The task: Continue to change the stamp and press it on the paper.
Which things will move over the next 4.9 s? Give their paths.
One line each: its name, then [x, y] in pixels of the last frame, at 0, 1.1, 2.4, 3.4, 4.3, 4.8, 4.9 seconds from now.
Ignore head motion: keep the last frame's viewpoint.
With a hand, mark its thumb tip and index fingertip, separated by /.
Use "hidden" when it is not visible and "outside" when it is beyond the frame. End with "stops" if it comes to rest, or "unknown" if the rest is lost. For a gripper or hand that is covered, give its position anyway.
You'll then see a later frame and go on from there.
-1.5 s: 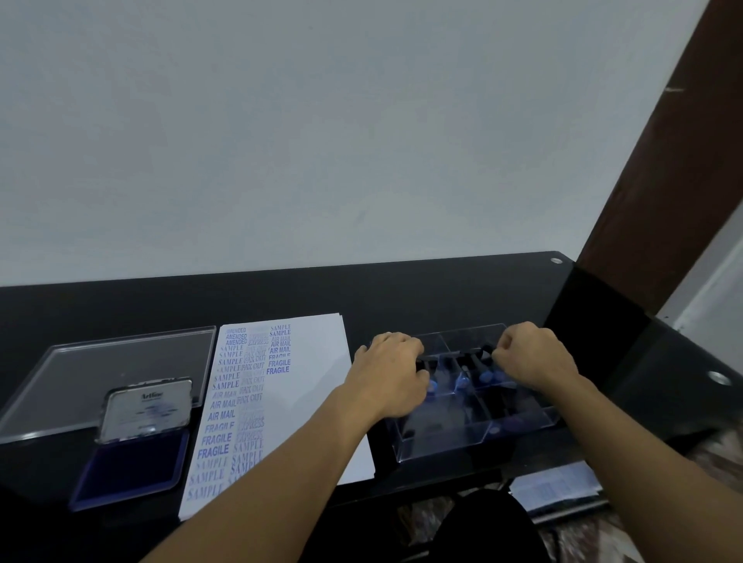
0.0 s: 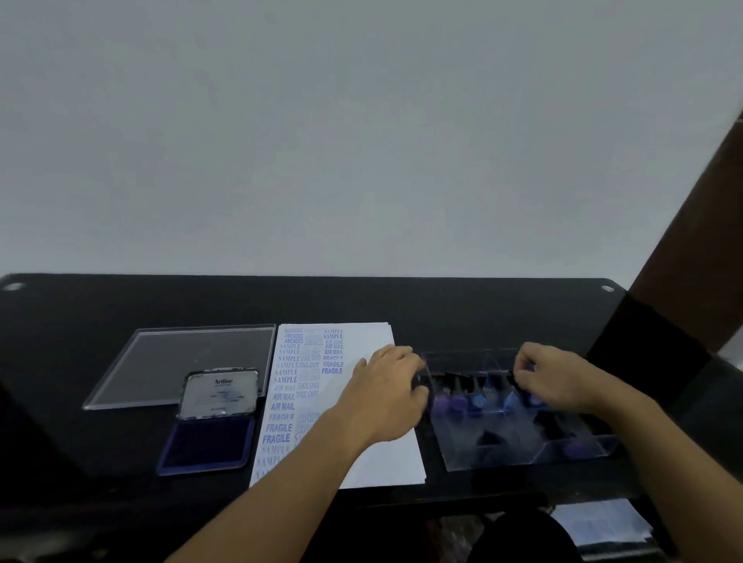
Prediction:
black rubber stamp with blue handle: [529, 388] [239, 381] [163, 423] hidden hidden hidden hidden
left hand: [423, 380]/[422, 359] [159, 404]/[159, 385] [144, 430]/[135, 396] stops
right hand: [518, 375]/[520, 378] [231, 363]/[245, 374] [160, 418]/[169, 413] stops

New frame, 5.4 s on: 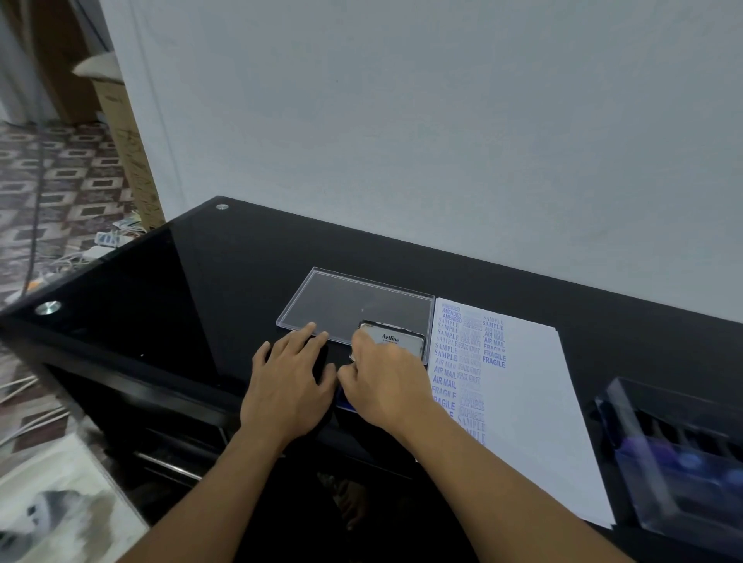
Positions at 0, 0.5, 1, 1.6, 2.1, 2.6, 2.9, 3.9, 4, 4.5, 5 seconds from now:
black rubber stamp with blue handle: hidden hidden [448, 328] [515, 352] [499, 360] [493, 361] [490, 363] hidden hidden hidden hidden
left hand: [330, 358]/[322, 327] [331, 359]/[323, 327] [357, 310]/[352, 281] [472, 361]/[467, 325] [469, 388]/[462, 342] stops
right hand: [350, 358]/[361, 357] [350, 359]/[361, 358] [436, 324]/[446, 325] [519, 327]/[519, 339] [494, 348]/[501, 349] [488, 352]/[495, 348] stops

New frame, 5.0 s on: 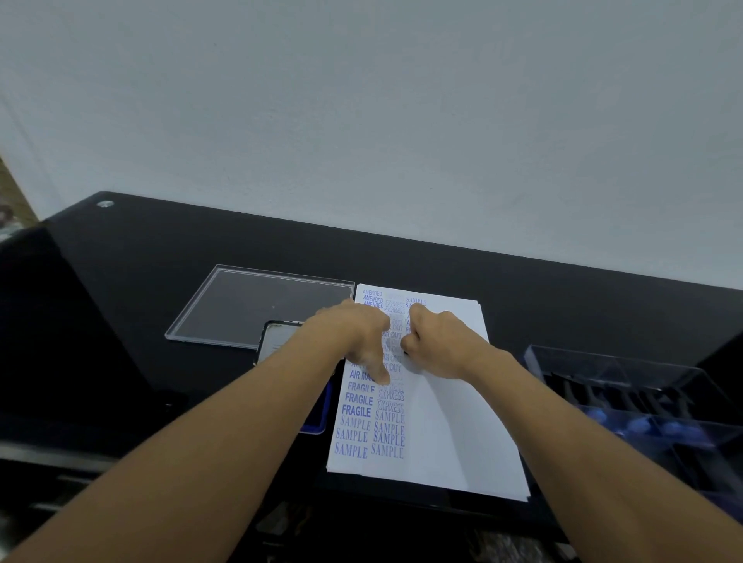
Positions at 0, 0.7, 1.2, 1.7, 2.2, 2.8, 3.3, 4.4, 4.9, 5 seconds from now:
black rubber stamp with blue handle: hidden [438, 307] [450, 295] [373, 331] [285, 353] [254, 365] [251, 375] hidden hidden hidden
left hand: [386, 381]/[383, 328] [389, 333]/[385, 300] [345, 305]/[341, 282] [246, 340]/[244, 323] [227, 377]/[226, 350] stops
right hand: [404, 339]/[415, 331] [437, 292]/[446, 293] [442, 293]/[442, 301] [359, 309]/[379, 321] [277, 349]/[287, 354] [251, 363]/[262, 365] [251, 373]/[262, 372] stops

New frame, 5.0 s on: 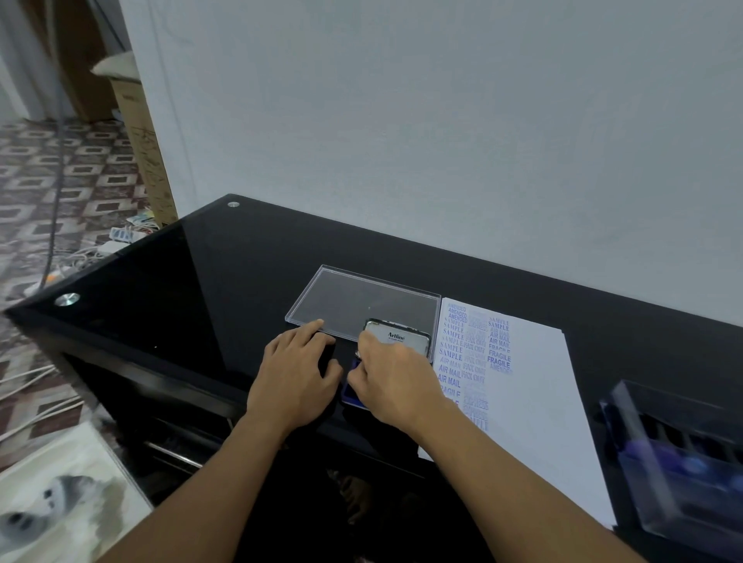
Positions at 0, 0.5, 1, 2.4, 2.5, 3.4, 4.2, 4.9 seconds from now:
black rubber stamp with blue handle: hidden hidden hidden hidden hidden [392, 347] [517, 363] [505, 366]
left hand: [334, 357]/[333, 336] [333, 358]/[332, 338] [333, 359]/[332, 339] [334, 359]/[332, 339] [334, 359]/[332, 339] [346, 332]/[352, 321] [481, 380]/[471, 343] [478, 387]/[467, 348]
right hand: [358, 359]/[370, 358] [360, 360]/[370, 359] [360, 360]/[370, 359] [361, 359]/[369, 358] [360, 360]/[368, 359] [384, 337]/[396, 346] [518, 349]/[521, 358] [500, 357]/[515, 358]

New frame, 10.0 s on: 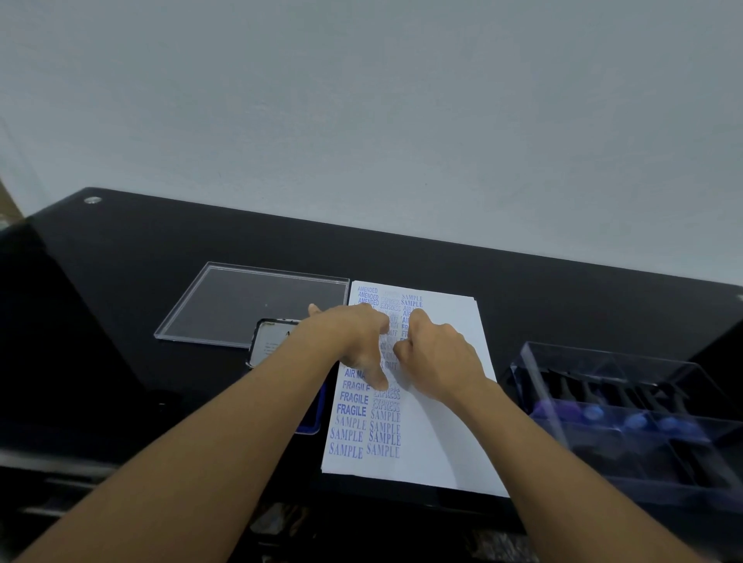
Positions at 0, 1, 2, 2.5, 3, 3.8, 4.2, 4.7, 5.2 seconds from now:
black rubber stamp with blue handle: hidden [463, 318] [462, 340] [331, 368] [261, 376] hidden hidden hidden hidden
left hand: [388, 388]/[384, 329] [377, 318]/[374, 288] [286, 332]/[281, 314] [215, 373]/[211, 343] [220, 378]/[214, 352] stops
right hand: [408, 337]/[417, 338] [474, 296]/[476, 304] [465, 341]/[464, 341] [324, 367]/[322, 370] [257, 376]/[264, 378] [234, 384]/[239, 378] [241, 394]/[241, 380] stops

